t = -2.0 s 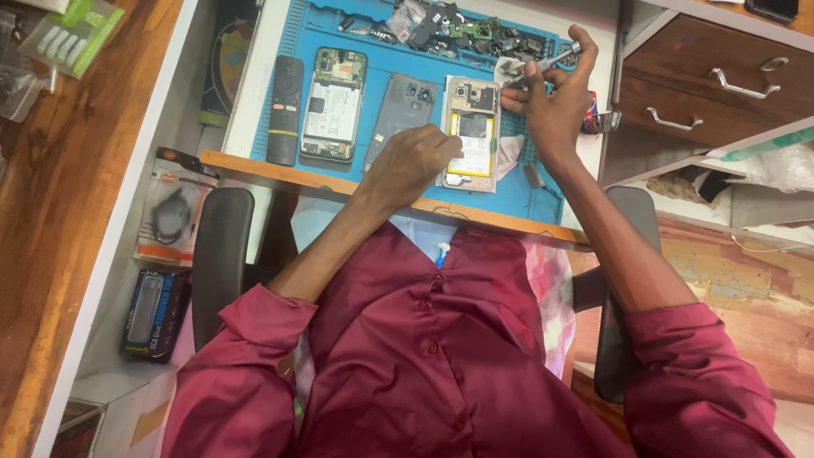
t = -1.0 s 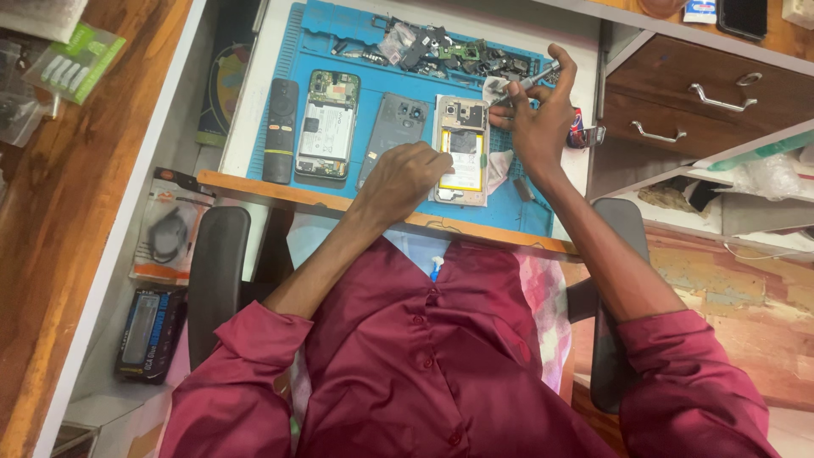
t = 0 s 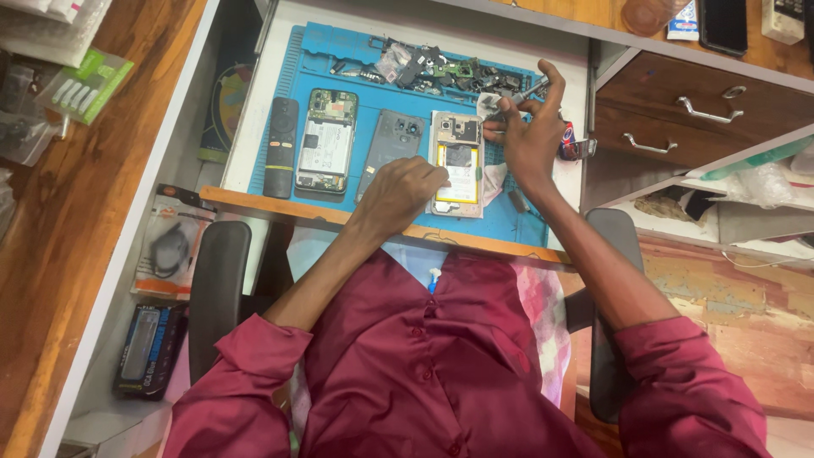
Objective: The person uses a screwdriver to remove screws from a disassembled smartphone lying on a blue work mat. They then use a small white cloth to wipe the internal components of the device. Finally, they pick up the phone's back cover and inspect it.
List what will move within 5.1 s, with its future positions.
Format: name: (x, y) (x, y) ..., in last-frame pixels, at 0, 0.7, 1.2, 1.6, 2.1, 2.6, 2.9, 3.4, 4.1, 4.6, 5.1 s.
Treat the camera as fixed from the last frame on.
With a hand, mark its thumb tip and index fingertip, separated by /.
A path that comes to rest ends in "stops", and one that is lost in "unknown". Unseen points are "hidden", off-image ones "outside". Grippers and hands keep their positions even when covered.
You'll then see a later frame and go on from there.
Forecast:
small silver precision screwdriver: (516, 100) (497, 101) (501, 85) (498, 84) (502, 86) (495, 88) (506, 84) (496, 95) (527, 80) (519, 80) (517, 83)
left hand: (442, 188)/(437, 187) (453, 163)/(450, 157) (451, 131)/(458, 124) (448, 126)/(453, 117) (446, 120)/(445, 114) (442, 111)/(440, 105) (445, 111)/(443, 105) (448, 115)/(449, 108) (445, 120)/(445, 117) (443, 126)/(448, 122) (448, 129)/(447, 126)
right hand: (502, 100)/(543, 62) (498, 100)/(502, 60) (507, 101)/(508, 53) (504, 101)/(495, 59) (505, 99)/(508, 55) (497, 104)/(506, 61) (496, 91)/(544, 56) (488, 100)/(532, 62) (521, 70)/(552, 57) (509, 72)/(543, 53) (509, 81)/(546, 52)

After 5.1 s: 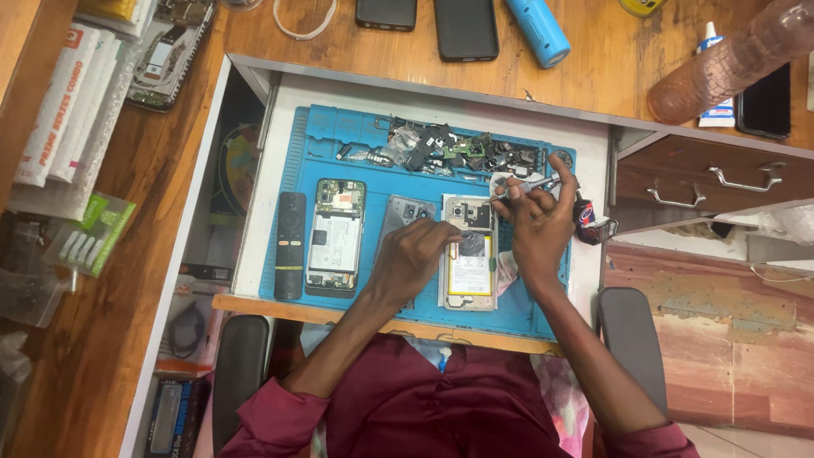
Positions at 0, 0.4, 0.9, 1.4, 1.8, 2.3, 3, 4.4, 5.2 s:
small silver precision screwdriver: (523, 190) (524, 191) (522, 191) (503, 191) (498, 193) (497, 194) (505, 192) (496, 210) (523, 191)
right hand: (514, 189)/(553, 157) (513, 190)/(553, 159) (511, 189)/(551, 159) (508, 201)/(509, 165) (502, 201)/(498, 164) (502, 199)/(495, 165) (496, 200)/(504, 164) (492, 215)/(529, 167) (514, 192)/(553, 161)

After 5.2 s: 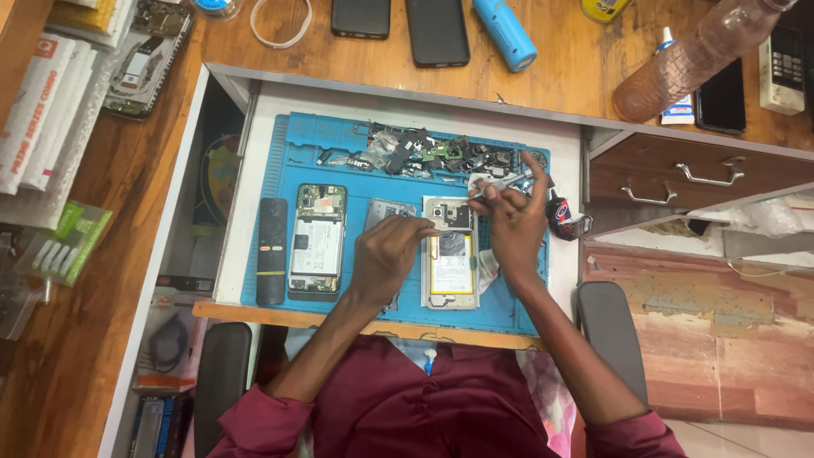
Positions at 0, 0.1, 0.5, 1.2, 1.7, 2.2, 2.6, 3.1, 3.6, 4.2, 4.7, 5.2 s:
small silver precision screwdriver: (499, 186) (491, 187) (492, 189) (487, 192) (489, 189) (486, 191) (486, 189) (486, 189) (466, 194) stops
left hand: (432, 230)/(427, 227) (431, 231)/(427, 228) (432, 229)/(425, 227) (442, 242)/(447, 219) (445, 239)/(446, 210) (444, 237)/(446, 208) (440, 237)/(448, 205) (448, 235)/(446, 207) (430, 225)/(434, 191) (414, 216)/(416, 213) (423, 211)/(415, 211) (424, 221)/(423, 221)
right hand: (490, 187)/(526, 156) (481, 189)/(516, 154) (482, 191)/(515, 157) (479, 196)/(512, 158) (482, 191)/(517, 155) (478, 195)/(511, 156) (477, 195)/(513, 156) (480, 193)/(513, 156) (470, 203)/(471, 168) (476, 195)/(468, 157) (476, 198)/(468, 162) (469, 203)/(470, 163)

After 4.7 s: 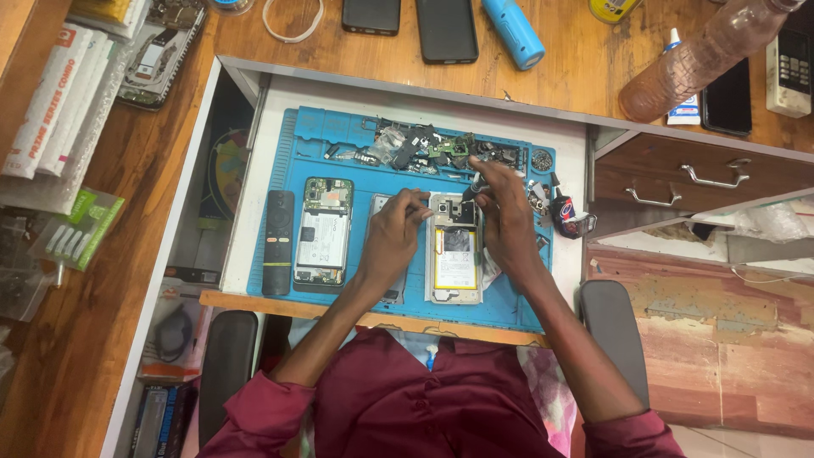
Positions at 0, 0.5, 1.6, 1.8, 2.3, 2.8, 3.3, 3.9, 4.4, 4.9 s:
small silver precision screwdriver: (473, 190) (474, 190) (469, 199) (466, 200) (475, 192) (466, 188) (464, 187) (436, 194) (438, 197) (440, 202)
left hand: (428, 209)/(420, 209) (428, 219)/(428, 219) (434, 223)/(430, 219) (432, 222)/(428, 218) (427, 222)/(427, 218) (415, 216)/(422, 208) (416, 215)/(424, 201) (410, 214)/(421, 205) (421, 216)/(421, 210) (426, 217)/(425, 197)
right hand: (482, 198)/(475, 162) (474, 202)/(477, 162) (465, 208)/(495, 163) (462, 208)/(489, 164) (465, 197)/(501, 157) (454, 187)/(487, 150) (453, 190)/(486, 153) (458, 205)/(433, 170) (456, 199)/(434, 169) (447, 208)/(443, 177)

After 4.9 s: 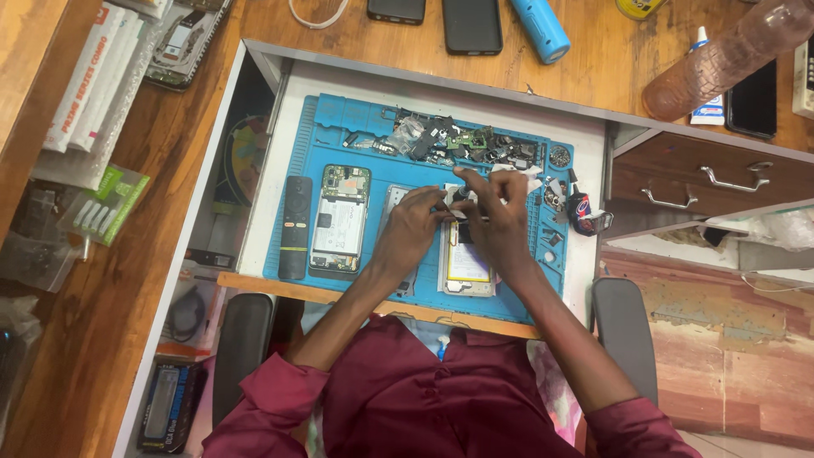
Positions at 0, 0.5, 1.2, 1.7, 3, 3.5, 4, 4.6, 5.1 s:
small silver precision screwdriver: (459, 196) (463, 190) (478, 193) (480, 193) (504, 162) (497, 166) (497, 166) (485, 173) (490, 172)
left hand: (445, 210)/(444, 190) (447, 216)/(444, 199) (448, 215)/(442, 212) stops
right hand: (466, 203)/(464, 171) (476, 198)/(460, 163) (474, 200)/(505, 157) (474, 197)/(509, 156) (490, 167)/(525, 127) (488, 172)/(517, 129) (484, 174)/(517, 130) (480, 182)/(491, 143) (485, 182)/(501, 141)

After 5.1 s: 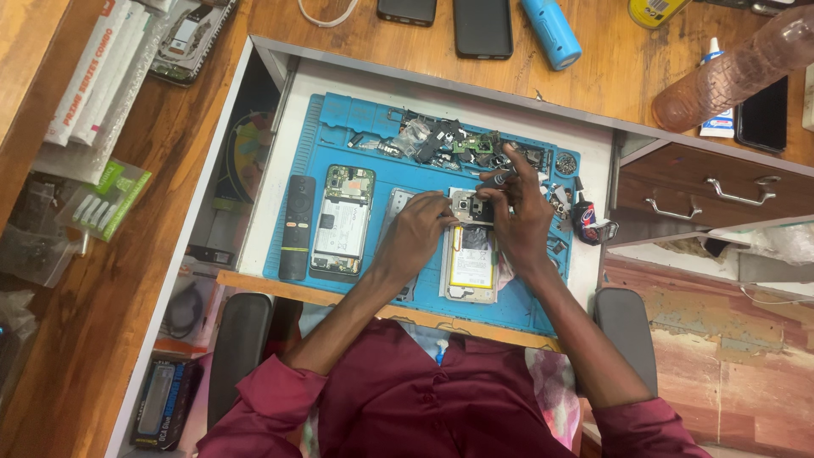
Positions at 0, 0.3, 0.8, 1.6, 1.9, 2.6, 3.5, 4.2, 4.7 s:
small silver precision screwdriver: (496, 178) (500, 176) (504, 174) (505, 175) (500, 175) (491, 177) (480, 183) stops
right hand: (491, 188)/(509, 148) (493, 184)/(517, 142) (494, 182)/(523, 139) (497, 181)/(526, 140) (496, 183)/(516, 143) (491, 188)/(497, 143) (483, 191)/(481, 151) (477, 199)/(504, 145) (478, 200)/(502, 145)

